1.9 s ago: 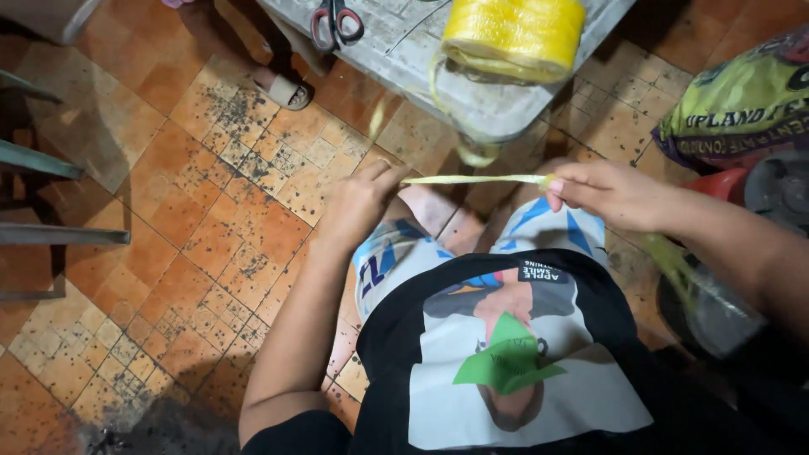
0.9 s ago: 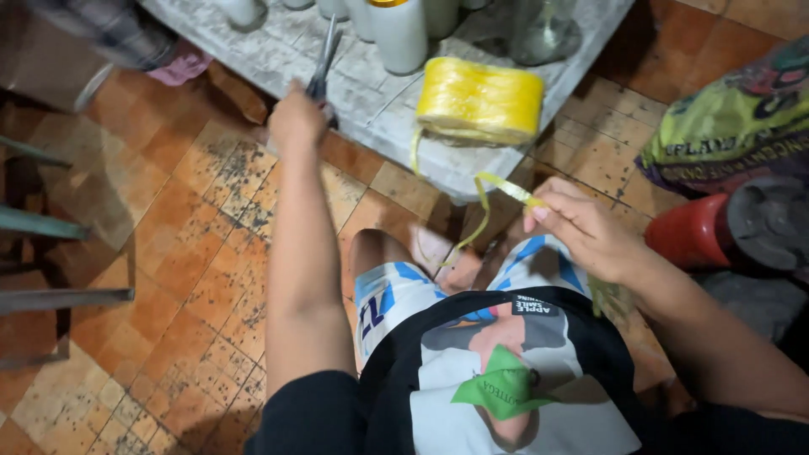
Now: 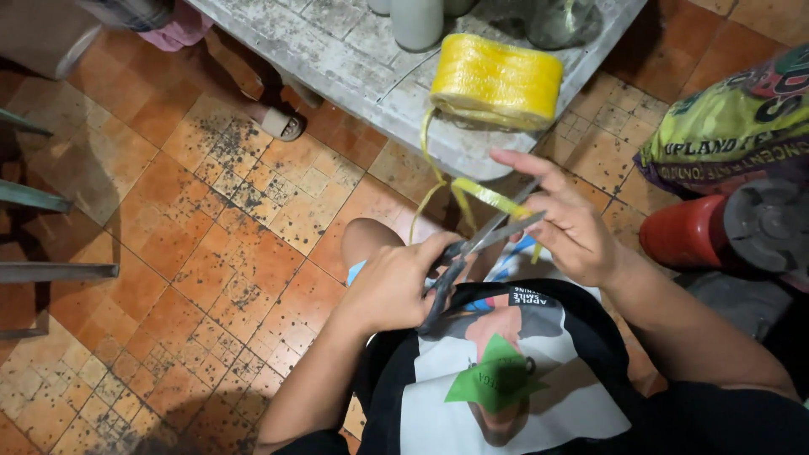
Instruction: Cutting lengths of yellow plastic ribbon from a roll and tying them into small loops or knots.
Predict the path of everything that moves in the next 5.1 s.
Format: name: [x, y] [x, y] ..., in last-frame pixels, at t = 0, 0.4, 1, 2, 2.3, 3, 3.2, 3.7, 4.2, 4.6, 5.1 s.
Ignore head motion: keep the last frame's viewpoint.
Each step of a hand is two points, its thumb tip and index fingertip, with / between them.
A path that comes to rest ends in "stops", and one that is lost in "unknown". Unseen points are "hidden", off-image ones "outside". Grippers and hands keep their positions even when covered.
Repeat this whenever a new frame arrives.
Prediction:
scissors with red and black handles: [470, 253] [486, 247] [487, 251] [480, 240] [485, 231] [321, 57] [319, 39] [329, 48] stops
bunch of yellow plastic ribbon strips: [521, 215] [517, 225] [513, 236] [506, 227] [506, 223] [542, 210] [541, 211] [516, 198] [497, 210] stops
left hand: [445, 293]/[459, 242] [461, 289]/[476, 241] [469, 301]/[485, 253] [468, 285]/[485, 243] [470, 280]/[492, 227] [334, 85]/[317, 69] [321, 57]/[314, 51] [490, 161]/[493, 142] [490, 190]/[488, 179] [498, 195]/[493, 186] [498, 198]/[494, 191]
right hand: [526, 214]/[512, 233] [525, 228]/[512, 250] [517, 236]/[508, 254] [511, 221]/[501, 249] [509, 216]/[501, 243] [562, 174]/[538, 197] [560, 173]/[535, 190] [550, 159]/[522, 183] [543, 157]/[518, 164] [531, 168]/[514, 155] [528, 169]/[508, 157]

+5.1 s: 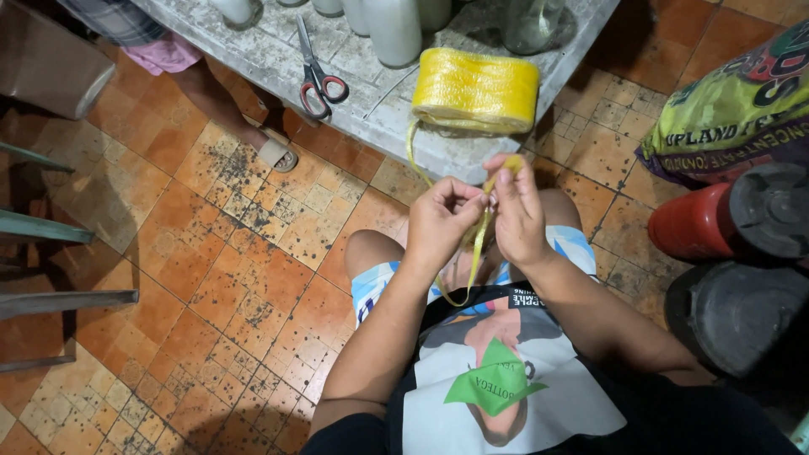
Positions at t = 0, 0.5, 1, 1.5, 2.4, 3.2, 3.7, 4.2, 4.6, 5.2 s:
bunch of yellow plastic ribbon strips: [487, 212] [492, 193] [512, 192] [534, 184] [494, 194] [482, 269] [469, 252] [460, 208] [469, 199] [470, 176]
left hand: [484, 201]/[480, 195] [501, 203]/[483, 155] [482, 210]/[489, 193] [470, 211]/[470, 196] [449, 197]/[450, 191] [464, 233]/[466, 228] [461, 231]/[452, 218] [418, 161]/[421, 141] [331, 73]/[317, 59] [313, 107]/[297, 91]
right hand: [509, 171]/[489, 161] [522, 161]/[502, 172] [573, 140]/[558, 144] [637, 125]/[617, 125] [701, 137]/[698, 151] [465, 235]/[451, 233] [464, 229]/[456, 226] [478, 209]/[463, 221] [490, 201]/[472, 215] [493, 176]/[474, 191]

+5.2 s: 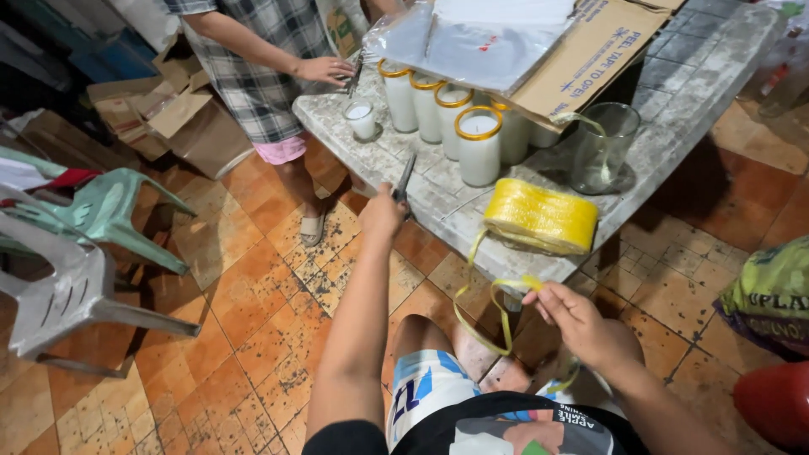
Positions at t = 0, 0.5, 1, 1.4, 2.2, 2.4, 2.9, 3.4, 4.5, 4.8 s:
scissors with red and black handles: [403, 183] [348, 262] [444, 263] [424, 291] [503, 355] [505, 348] [501, 340] [495, 333] [408, 181] [419, 160]
bunch of yellow plastic ribbon strips: [525, 288] [501, 300] [525, 336] [541, 335] [544, 337] [544, 336] [537, 333] [534, 334] [575, 325] [570, 325]
left hand: [403, 208]/[393, 194] [411, 282]/[371, 242] [487, 285]/[469, 253] [480, 310]/[450, 266] [518, 407]/[529, 365] [516, 399]/[527, 358] [510, 393]/[521, 337] [499, 387]/[517, 324] [415, 190]/[400, 182] [438, 186]/[433, 182]
right hand: [546, 292]/[526, 302] [523, 277]/[504, 287] [542, 302]/[507, 303] [569, 308]/[545, 331] [565, 324]/[547, 352] [561, 327]/[546, 356] [544, 323]/[517, 323] [537, 318]/[503, 316] [600, 294]/[583, 314] [597, 288]/[581, 308]

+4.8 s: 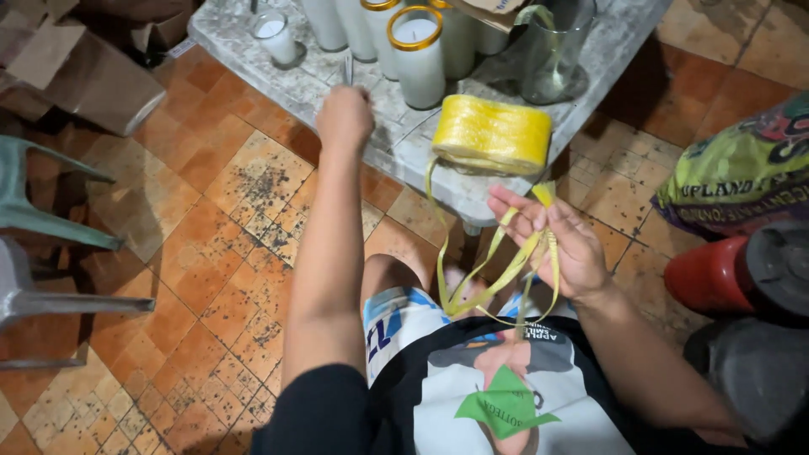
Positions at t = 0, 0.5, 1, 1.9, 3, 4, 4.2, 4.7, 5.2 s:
scissors with red and black handles: [349, 81] [344, 115] stops
bunch of yellow plastic ribbon strips: [528, 246] [501, 256] [640, 193] [480, 273] [468, 275] stops
left hand: [377, 111]/[371, 106] [477, 230]/[479, 216] [390, 219]/[387, 202] [467, 236]/[465, 224] [468, 251]/[458, 221] [455, 262]/[454, 246] [460, 262]/[455, 243] [447, 247]/[446, 242] [460, 255]/[459, 234]
right hand: [553, 205]/[538, 227] [525, 211]/[518, 235] [676, 152]/[640, 155] [486, 228]/[467, 225] [475, 241]/[460, 253] [459, 250]/[467, 262] [460, 250]/[470, 261] [459, 250]/[478, 261] [466, 245]/[477, 259]

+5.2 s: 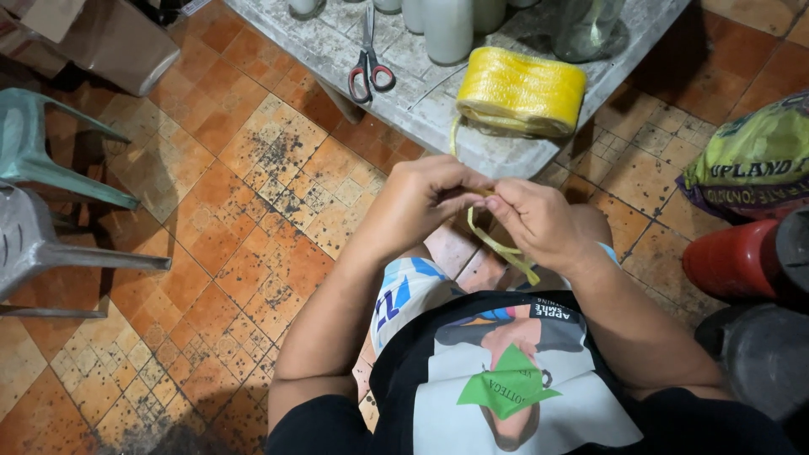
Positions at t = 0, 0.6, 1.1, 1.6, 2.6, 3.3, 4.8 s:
scissors with red and black handles: [368, 59] [368, 59] [368, 59] [368, 59] [368, 59] [368, 59] [448, 244]
bunch of yellow plastic ribbon strips: [490, 233] [490, 228] [496, 215] [481, 222] [484, 239] [507, 237] [546, 209]
left hand: [489, 203]/[489, 182] [490, 202]/[494, 176] [463, 180]/[466, 174] [472, 253]/[473, 256] [495, 322]/[486, 326] [511, 326]/[505, 316] [448, 290]/[449, 255]
right hand: [491, 198]/[502, 214] [495, 194]/[497, 210] [494, 197]/[496, 171] [479, 204]/[466, 204] [467, 174]/[458, 178] [481, 167]/[467, 183] [539, 193]/[524, 212]

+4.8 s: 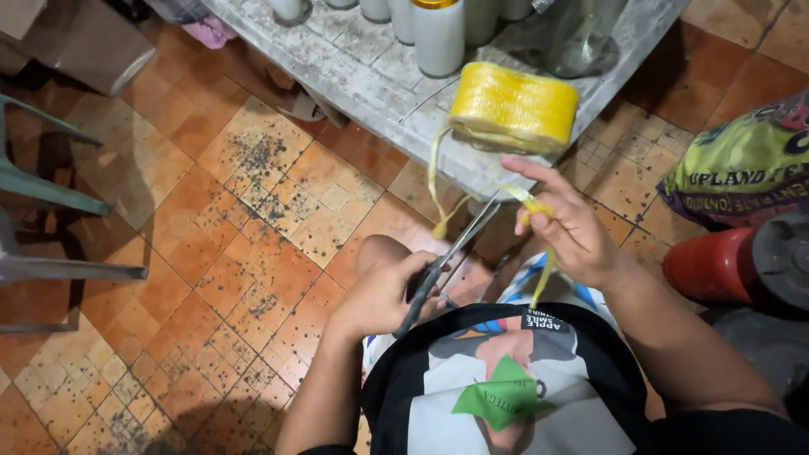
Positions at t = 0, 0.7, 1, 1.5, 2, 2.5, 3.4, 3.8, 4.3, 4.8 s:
scissors with red and black handles: [442, 263] [480, 254] [481, 252] [479, 249] [479, 243] [348, 96] [362, 78] stops
bunch of yellow plastic ribbon strips: [541, 227] [524, 240] [523, 238] [518, 236] [518, 240] [565, 228] [540, 230] [532, 222] [537, 219] [567, 164]
left hand: [441, 307]/[442, 271] [469, 299]/[480, 257] [469, 296]/[478, 258] [469, 291]/[483, 245] [461, 282]/[485, 234] [367, 126]/[346, 98] [532, 203]/[531, 177] [530, 209]/[525, 203] [539, 212]/[522, 203] [519, 182]/[539, 147]
right hand: [535, 212]/[518, 230] [516, 229]/[495, 239] [517, 230]/[501, 252] [510, 226]/[489, 237] [503, 225]/[481, 231] [582, 159]/[562, 180] [565, 163]/[537, 182] [569, 174]/[542, 177] [559, 183]/[531, 186] [667, 111]/[641, 122]

